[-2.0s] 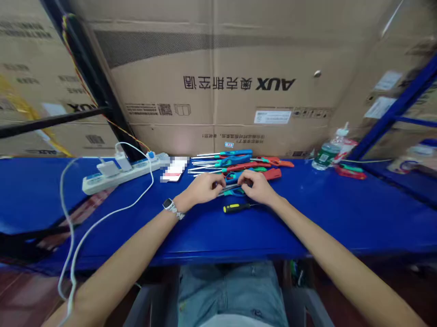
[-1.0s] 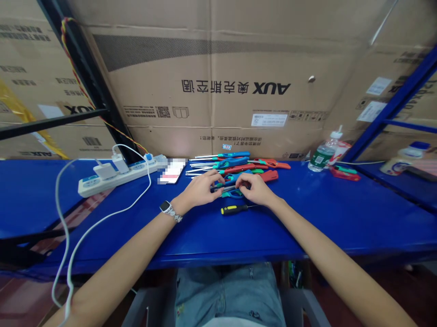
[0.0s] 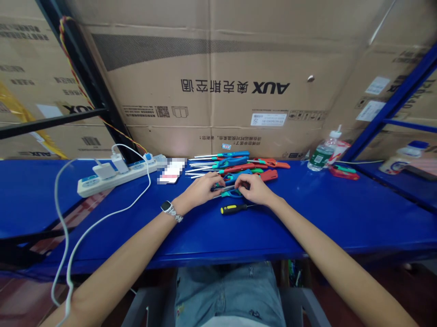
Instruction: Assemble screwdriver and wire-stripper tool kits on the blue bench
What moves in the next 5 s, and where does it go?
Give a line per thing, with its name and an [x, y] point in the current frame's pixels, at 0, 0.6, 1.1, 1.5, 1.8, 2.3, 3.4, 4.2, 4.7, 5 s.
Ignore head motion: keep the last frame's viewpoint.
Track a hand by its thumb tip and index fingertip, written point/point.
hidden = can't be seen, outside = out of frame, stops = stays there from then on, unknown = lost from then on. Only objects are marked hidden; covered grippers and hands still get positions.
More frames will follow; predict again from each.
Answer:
black and yellow screwdriver: [234, 209] [234, 209] [234, 209] [234, 208] [236, 198] [252, 174] [254, 167] [243, 168] stops
blue long-nozzle lighter: [220, 193] [220, 193] [221, 192] [213, 192] [213, 193] [226, 193] [214, 199] [209, 199] stops
left hand: [223, 190]/[223, 188] [221, 189]/[222, 188] [223, 194]/[224, 193] [212, 194]/[212, 193] [217, 197]/[221, 191] [238, 200]/[235, 191] [229, 202]/[229, 197] [223, 201]/[224, 196] [224, 201]/[225, 196] [229, 199]/[229, 189]
right hand: [241, 188]/[236, 190] [241, 189]/[236, 190] [246, 193]/[242, 194] [228, 215]/[232, 206] [228, 204]/[236, 201] [250, 162]/[251, 167] [246, 165]/[254, 159] [234, 174]/[244, 158] [232, 177]/[237, 178] [235, 178]/[233, 178]

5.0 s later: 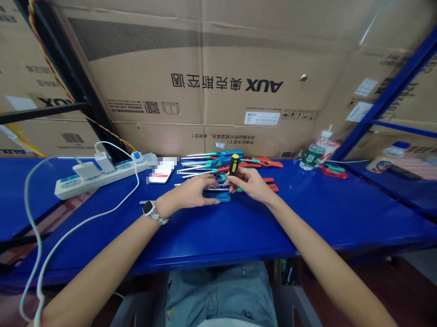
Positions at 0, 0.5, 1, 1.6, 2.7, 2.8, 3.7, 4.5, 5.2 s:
blue long-nozzle lighter: [200, 198] [192, 210] stops
left hand: [221, 199]/[222, 189] [245, 162]/[240, 160] [236, 160]/[242, 153] [235, 158]/[240, 155] [239, 160]/[244, 160] [240, 161]/[241, 163] [238, 158]/[241, 158] [242, 162]/[234, 157] [237, 161]/[238, 160]

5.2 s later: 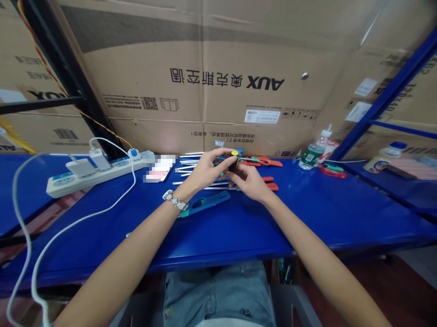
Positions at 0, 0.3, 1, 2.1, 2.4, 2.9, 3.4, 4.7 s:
black and yellow screwdriver: [232, 165] [231, 164] [233, 165] [231, 164] [231, 165] [230, 165] [229, 164] [233, 186]
left hand: [238, 159]/[238, 159] [239, 158]/[237, 154] [239, 159]/[234, 156] [233, 158]/[236, 154] [236, 161]/[234, 156] [236, 159]/[234, 155] [238, 159]/[232, 155] [225, 188]/[225, 192]
right hand: [222, 175]/[224, 175] [223, 174]/[229, 176] [223, 174]/[229, 171] [221, 175]/[225, 171] [221, 176]/[224, 171] [221, 174]/[225, 171] [220, 175]/[227, 173] [230, 190]/[236, 189]

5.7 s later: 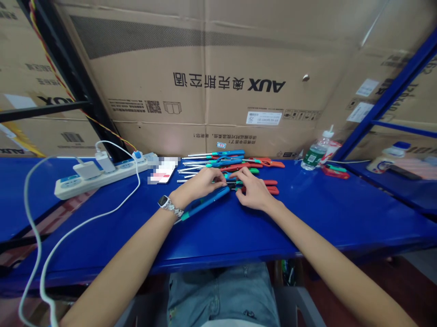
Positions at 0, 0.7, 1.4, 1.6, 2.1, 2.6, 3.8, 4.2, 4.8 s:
black and yellow screwdriver: [236, 186] [218, 192] stops
blue long-nozzle lighter: [193, 211] [232, 202] [225, 204] [228, 204] [234, 204] stops
small teal lighter collar: [184, 216] [233, 213] [224, 214] [229, 213] [235, 213] stops
left hand: [227, 183]/[225, 185] [233, 160]/[229, 165] [218, 165]/[217, 171] [217, 166]/[215, 172] [218, 167]/[217, 174] [221, 170]/[218, 177] [222, 167]/[220, 175] stops
right hand: [236, 190]/[229, 179] [232, 164]/[227, 169] [217, 164]/[217, 171] [215, 165]/[215, 171] [220, 167]/[218, 176] [217, 171]/[218, 174] [223, 166]/[220, 174] [222, 167]/[218, 174] [222, 166]/[216, 172]

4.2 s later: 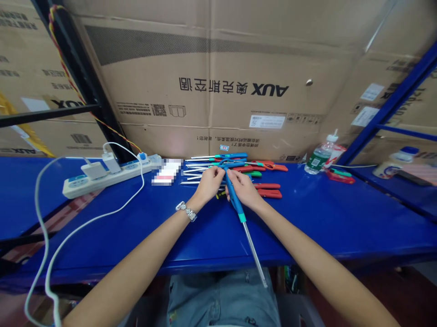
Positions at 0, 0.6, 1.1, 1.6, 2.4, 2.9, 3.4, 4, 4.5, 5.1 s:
blue long-nozzle lighter: [239, 208] [238, 208] [237, 209] [243, 205] [242, 193] [229, 175] [230, 183] [230, 187] [234, 186] [232, 182]
small teal lighter collar: [242, 217] [241, 217] [240, 219] [245, 214] [243, 201] [219, 168] [224, 175] [222, 172] [226, 172] [226, 166]
left hand: [223, 169]/[221, 178] [224, 168]/[221, 175] [224, 170]/[223, 175] [212, 177]/[209, 181] [215, 191]/[228, 179] [228, 167]/[228, 174] [220, 154]/[222, 169] [228, 158]/[228, 172] [230, 166]/[229, 176] [228, 156]/[229, 164]
right hand: [225, 170]/[220, 176] [225, 169]/[219, 175] [223, 170]/[220, 175] [230, 167]/[227, 173] [241, 161]/[240, 168] [242, 167]/[244, 170] [218, 180]/[224, 185] [219, 174]/[224, 184] [226, 169]/[224, 183] [225, 170]/[226, 183]

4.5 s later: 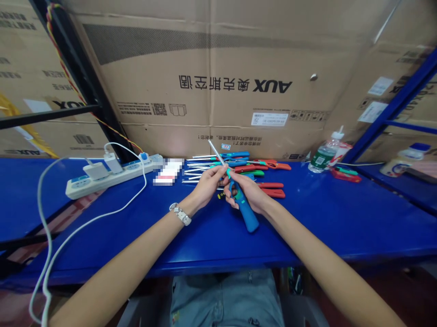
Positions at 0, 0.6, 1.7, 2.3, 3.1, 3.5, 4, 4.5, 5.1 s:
blue long-nozzle lighter: [236, 185] [233, 182] [235, 190] [234, 194] [240, 191] [239, 190] [239, 176] [230, 170] [226, 160]
small teal lighter collar: [227, 171] [227, 165] [213, 147] [208, 149] [202, 181] [204, 186] hidden hidden hidden
left hand: [231, 165]/[231, 175] [229, 155]/[230, 163] [217, 140]/[217, 136] [210, 141]/[205, 152] [208, 180]/[215, 176] [203, 186]/[212, 182] [240, 183]/[236, 170] [231, 167]/[228, 159] [230, 154]/[226, 145]
right hand: [227, 168]/[225, 182] [226, 169]/[227, 182] [225, 171]/[227, 184] [222, 175]/[227, 188] [228, 170]/[232, 183] [228, 170]/[233, 182] [236, 156]/[231, 167] [224, 168]/[219, 161] [232, 165]/[229, 158]

